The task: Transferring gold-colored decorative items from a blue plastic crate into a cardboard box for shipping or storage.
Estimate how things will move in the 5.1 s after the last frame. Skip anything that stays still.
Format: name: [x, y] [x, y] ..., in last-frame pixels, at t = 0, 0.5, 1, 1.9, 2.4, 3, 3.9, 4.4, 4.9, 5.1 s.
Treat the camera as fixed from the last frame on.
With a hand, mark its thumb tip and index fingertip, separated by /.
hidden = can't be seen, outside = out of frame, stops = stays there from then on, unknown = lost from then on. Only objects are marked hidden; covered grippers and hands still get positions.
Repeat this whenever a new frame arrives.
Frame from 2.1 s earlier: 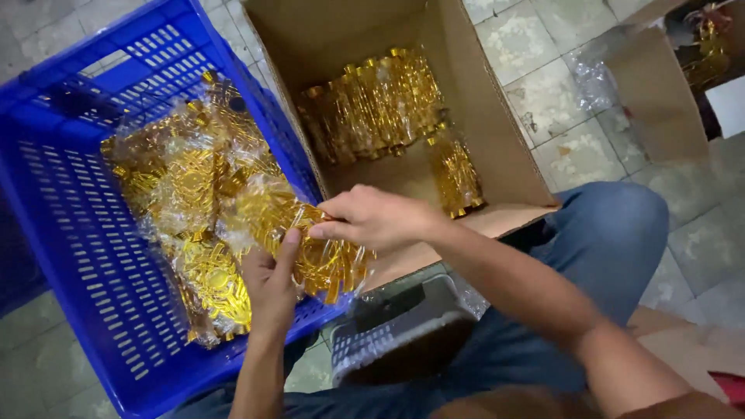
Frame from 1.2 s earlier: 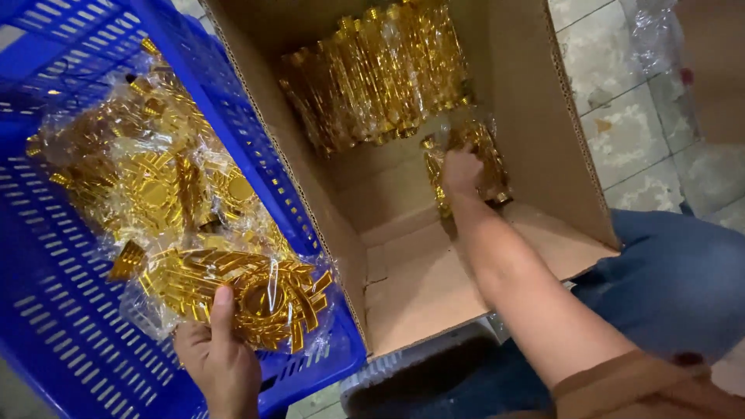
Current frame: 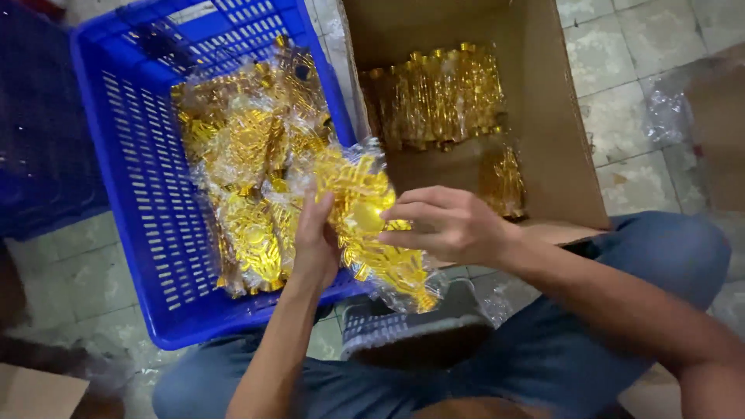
gold trophy ornament in plastic wrap: [375, 230] [338, 213] [226, 162] [248, 142] stops
gold trophy ornament in plastic wrap: hidden hidden hidden [490, 187] [495, 187] [477, 183] [314, 179] [277, 189] stops
left hand: [333, 197]/[320, 172] [328, 205]/[294, 172] [206, 166]/[190, 151] [294, 192]/[294, 169] [286, 191]/[290, 182] [293, 191]/[300, 186] [330, 198]/[323, 185] [289, 200]/[289, 201] [288, 198]/[282, 199] [287, 199]/[279, 195]
right hand: [408, 222]/[385, 241] [409, 227]/[378, 219] [410, 201]/[397, 183] [459, 128]/[459, 125] [487, 190]/[494, 190] [479, 190]/[479, 192] [455, 104]/[440, 118] [502, 194]/[492, 200] [487, 192]/[490, 193] [486, 196]/[502, 201]

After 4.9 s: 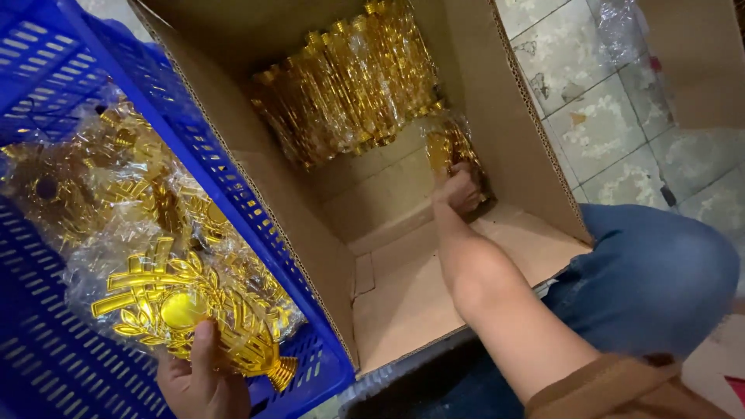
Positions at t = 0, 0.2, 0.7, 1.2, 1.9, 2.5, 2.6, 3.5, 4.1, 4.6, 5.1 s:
gold trophy ornament in plastic wrap: [184, 310] [182, 313] [211, 301] [275, 346] hidden hidden hidden hidden hidden hidden hidden
gold trophy ornament in plastic wrap: [448, 151] [450, 153] [407, 150] [328, 218] [292, 261] [224, 215] [196, 179] stops
gold trophy ornament in plastic wrap: hidden hidden hidden hidden hidden hidden hidden [456, 157] [420, 156] [272, 299] [231, 293]
left hand: [203, 323]/[199, 316] [202, 326]/[193, 313] [231, 323]/[194, 321] [230, 371]/[224, 299] [276, 331]/[215, 281] [191, 243]/[182, 235] [194, 238]/[174, 229] [203, 341]/[197, 318] [218, 341]/[220, 322] [274, 322]/[286, 311] [240, 316]/[254, 322]
right hand: [445, 171]/[449, 172] [445, 177]/[464, 178] [405, 158]/[421, 157] [356, 288]/[391, 290] [365, 308]/[324, 327] [371, 278]/[347, 270] [375, 261]/[351, 249] [443, 167]/[462, 162] [426, 159]/[439, 155] [307, 331]/[343, 329] [449, 144]/[455, 145]

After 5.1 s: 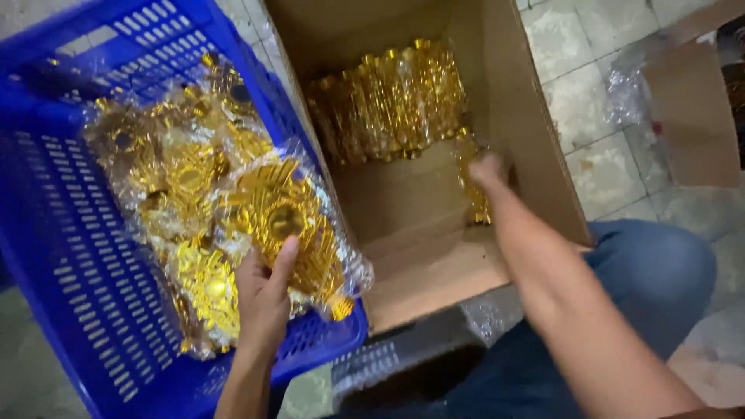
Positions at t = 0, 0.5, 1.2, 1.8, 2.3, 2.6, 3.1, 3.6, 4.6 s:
gold trophy ornament in plastic wrap: [287, 223] [273, 226] [267, 227] [277, 227] [282, 225] [306, 237] [354, 312] hidden hidden
gold trophy ornament in plastic wrap: [471, 180] [472, 164] [477, 156] [464, 168] [477, 160] [468, 173] [351, 247] [267, 224] [234, 168]
left hand: [293, 242]/[299, 255] [277, 244]/[269, 275] [273, 247]/[250, 282] [283, 246]/[280, 262] [286, 245]/[267, 274] [304, 247]/[254, 220] [327, 273]/[305, 222] [255, 247]/[221, 211] [252, 234]/[238, 216]
right hand: [472, 164]/[477, 167] [481, 184]/[487, 179] [460, 175]/[468, 176] [467, 167]/[467, 167] [467, 174]/[458, 182] [462, 155]/[470, 158] [372, 256]/[351, 246] [406, 264]/[367, 261] [415, 160]/[408, 147]

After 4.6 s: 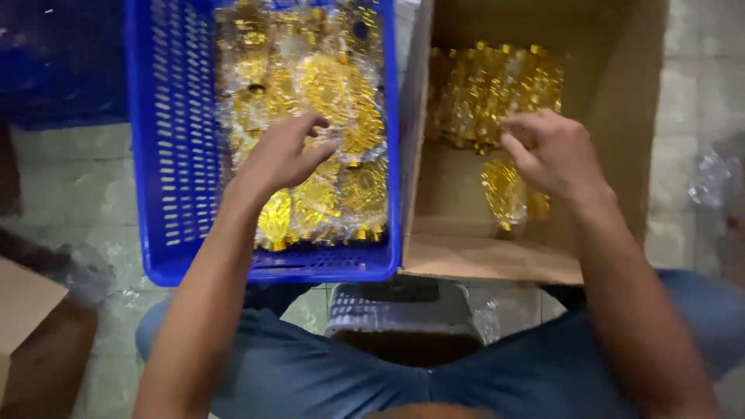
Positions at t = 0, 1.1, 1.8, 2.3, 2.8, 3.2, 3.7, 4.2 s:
gold trophy ornament in plastic wrap: [504, 192] [497, 184] [444, 119] [346, 152] [315, 166] [330, 169] [390, 198] [387, 237]
gold trophy ornament in plastic wrap: hidden hidden hidden hidden [530, 177] [518, 194] [455, 112] [417, 189]
left hand: [337, 145]/[328, 127] [328, 151]/[318, 121] [399, 188]/[404, 191] [360, 171]/[329, 207] [329, 177]/[320, 207] [341, 178]/[329, 184] [378, 169]/[373, 148] [406, 194]/[378, 162]
right hand: [503, 139]/[500, 125] [489, 206]/[514, 204] [475, 146]/[474, 166] [514, 133]/[504, 138] [529, 187]/[517, 197] [511, 182]/[516, 201] [506, 143]/[505, 128] [439, 197]/[460, 228]

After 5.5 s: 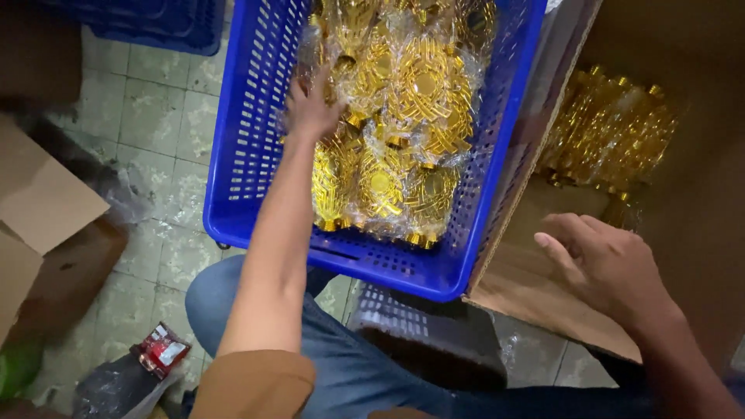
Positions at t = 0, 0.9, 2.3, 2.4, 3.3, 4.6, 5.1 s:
gold trophy ornament in plastic wrap: hidden [624, 251] [611, 203] [602, 176] [393, 172] [430, 175] [454, 168]
gold trophy ornament in plastic wrap: hidden hidden hidden hidden hidden [636, 131] [480, 243]
left hand: [343, 100]/[321, 67] [400, 127]/[385, 100] [472, 168]/[475, 155] [477, 181]/[485, 168] [412, 133]/[396, 137] [436, 130]/[425, 136] [400, 144]/[422, 125]
right hand: [544, 241]/[546, 229] [663, 175]/[668, 174] [634, 198]/[628, 208] [625, 176]/[619, 197] [540, 173]/[538, 165] [668, 197]/[664, 211] [537, 277]/[533, 285]

